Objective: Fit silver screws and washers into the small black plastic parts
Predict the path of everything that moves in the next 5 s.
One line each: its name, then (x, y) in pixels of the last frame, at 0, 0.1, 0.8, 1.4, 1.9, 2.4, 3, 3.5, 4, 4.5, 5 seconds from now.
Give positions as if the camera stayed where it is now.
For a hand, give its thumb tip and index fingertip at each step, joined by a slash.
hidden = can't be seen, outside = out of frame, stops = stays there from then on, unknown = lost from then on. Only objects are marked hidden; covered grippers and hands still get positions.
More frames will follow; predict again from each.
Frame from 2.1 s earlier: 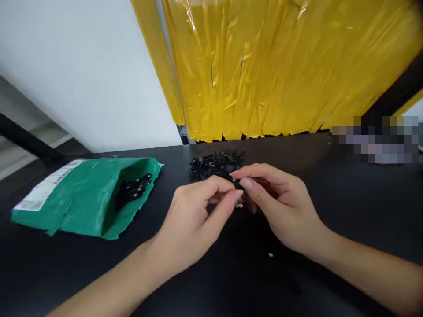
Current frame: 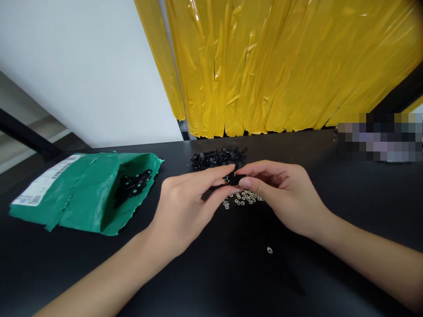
silver washer: (270, 250) (270, 250) (270, 250) (270, 250) (270, 250) (257, 218) (241, 178) (241, 185) hidden hidden hidden
left hand: (234, 186)/(233, 171) (233, 188)/(233, 170) (232, 186)/(230, 174) (235, 190)/(235, 196) (234, 191)/(230, 196) (235, 192)/(231, 194) (237, 192)/(233, 202) (239, 194)/(233, 204) (238, 192)/(231, 203) (236, 191)/(232, 203) (234, 195)/(228, 207)
right hand: (236, 185)/(235, 174) (235, 185)/(233, 176) (240, 181)/(237, 175) (244, 186)/(240, 178) (286, 244)/(289, 259) (275, 242)/(278, 254) (247, 183)/(247, 190) (245, 191)/(244, 192) (238, 192)/(243, 188) (238, 186)/(241, 184) (239, 186)/(237, 184)

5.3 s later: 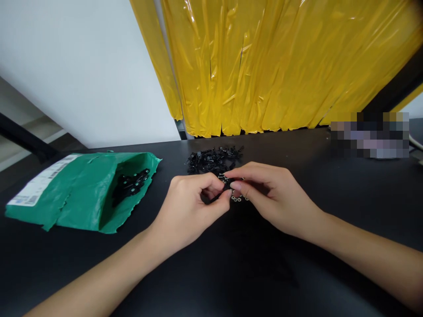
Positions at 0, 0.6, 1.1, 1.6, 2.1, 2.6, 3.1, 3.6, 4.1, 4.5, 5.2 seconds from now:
small black plastic part: (227, 186) (227, 195) (229, 189) (226, 184) (229, 183) (222, 170) (211, 169) (215, 175) (221, 176) (222, 178) (222, 182)
silver screw: hidden hidden hidden hidden hidden hidden hidden (230, 168) (225, 176) (224, 175) (227, 179)
left hand: (229, 193)/(224, 205) (232, 203)/(224, 211) (232, 195)/(229, 204) (233, 189)/(231, 184) (228, 188)/(232, 184) (220, 173)/(223, 169) (211, 165)/(217, 163) (213, 171)/(220, 167) (220, 178)/(232, 175) (219, 181)/(221, 177) (219, 187)/(226, 179)
right hand: (236, 186)/(224, 182) (236, 196)/(226, 199) (234, 195)/(226, 190) (235, 191)/(227, 187) (233, 188)/(229, 176) (228, 174)/(226, 177) (223, 185)/(219, 188) (232, 168)/(233, 171) (225, 178)/(225, 185) (226, 183)/(223, 191) (227, 183)/(227, 192)

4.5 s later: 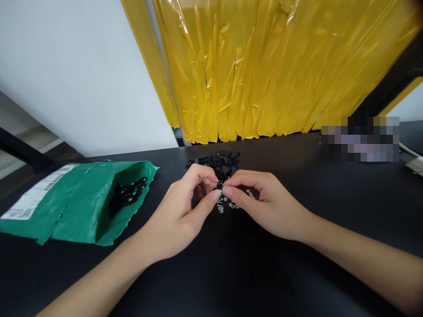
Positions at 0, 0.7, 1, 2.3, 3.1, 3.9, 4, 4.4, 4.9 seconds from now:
small black plastic part: (219, 187) (219, 191) (220, 190) hidden (229, 209) stops
silver screw: (221, 183) (223, 187) hidden hidden hidden hidden (233, 207) (231, 207) hidden
left hand: (216, 190)/(217, 185) (216, 195)/(223, 187) (219, 195)/(222, 187) (230, 197)/(230, 195) (233, 207)/(233, 209) (235, 210)/(234, 210) stops
right hand: (223, 192)/(220, 199) (224, 191)/(225, 200) (223, 187)/(228, 203) (227, 198)/(221, 199) (235, 213)/(224, 206) (233, 216)/(230, 210) (233, 219)/(225, 207) (235, 213)/(227, 208) (234, 214)/(230, 208)

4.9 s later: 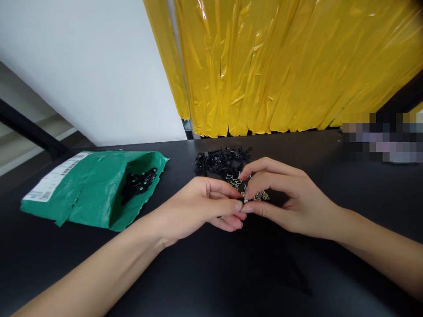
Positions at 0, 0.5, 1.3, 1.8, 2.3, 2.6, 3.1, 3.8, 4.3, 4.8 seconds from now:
small black plastic part: (243, 203) hidden hidden hidden (242, 203) (242, 196) (249, 195) (249, 189) (249, 192) (250, 197)
silver screw: hidden hidden hidden hidden hidden (244, 193) (248, 189) (253, 186) (252, 187) hidden
left hand: (251, 206)/(247, 203) (252, 204)/(248, 204) (253, 207)/(249, 204) (253, 207)/(252, 205) (249, 204)/(248, 202) (247, 199)/(245, 195) (250, 194)/(254, 207) (242, 179)/(243, 195) (247, 182)/(248, 200) (254, 193)/(250, 199)
right hand: (248, 208)/(244, 202) (249, 206)/(242, 206) (247, 209)/(245, 207) (249, 208)/(241, 210) (247, 203)/(237, 204) (245, 201)/(243, 193) (251, 204)/(246, 188) (250, 202)/(246, 179) (252, 195)/(242, 184) (252, 192)/(249, 185)

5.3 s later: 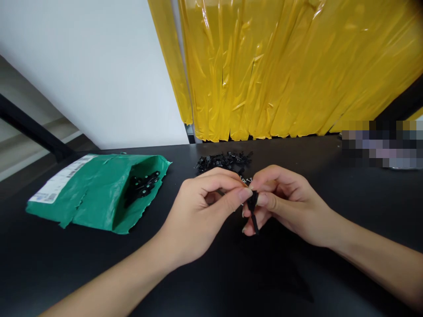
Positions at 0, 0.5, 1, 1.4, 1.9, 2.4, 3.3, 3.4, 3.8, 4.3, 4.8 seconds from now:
small black plastic part: (252, 202) (254, 200) (255, 200) (254, 200) (254, 192) (250, 191) hidden hidden hidden hidden hidden
left hand: (255, 191)/(253, 206) (253, 188)/(254, 203) (256, 192)/(257, 195) (255, 192)/(256, 206) (252, 191)/(258, 184) (249, 189)/(262, 188) (153, 179)/(142, 181) (150, 178)/(137, 182) (197, 166)/(190, 170) (205, 176)/(209, 175) (211, 174)/(212, 173)
right hand: (255, 198)/(254, 192) (256, 196)/(254, 190) (259, 196)/(257, 190) (256, 197)/(255, 192) (259, 196)/(256, 183) (253, 207)/(249, 184) (245, 196)/(239, 192) (246, 198)/(240, 195) (249, 192)/(262, 193) (247, 187)/(243, 176) (247, 190)/(244, 184)

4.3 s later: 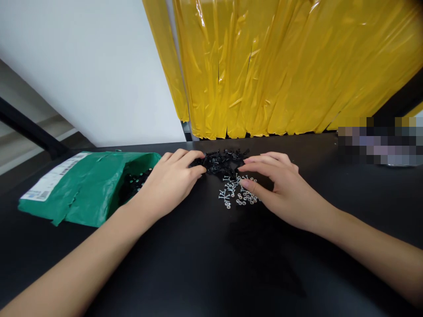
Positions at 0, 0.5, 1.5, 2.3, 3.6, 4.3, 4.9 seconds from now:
small black plastic part: hidden hidden (231, 178) (214, 167) (228, 183) (233, 191) (236, 193)
left hand: (200, 173)/(205, 172) (206, 172)/(207, 171) (232, 180)/(231, 174) (216, 164)/(216, 161) (232, 191)/(229, 184) (240, 203)/(244, 193) (236, 201)/(243, 197)
right hand: (241, 184)/(238, 174) (241, 187)/(239, 182) (238, 191)/(236, 200) (262, 211)/(253, 212) (250, 189)/(242, 189) (242, 196)/(238, 198) (242, 198)/(236, 197)

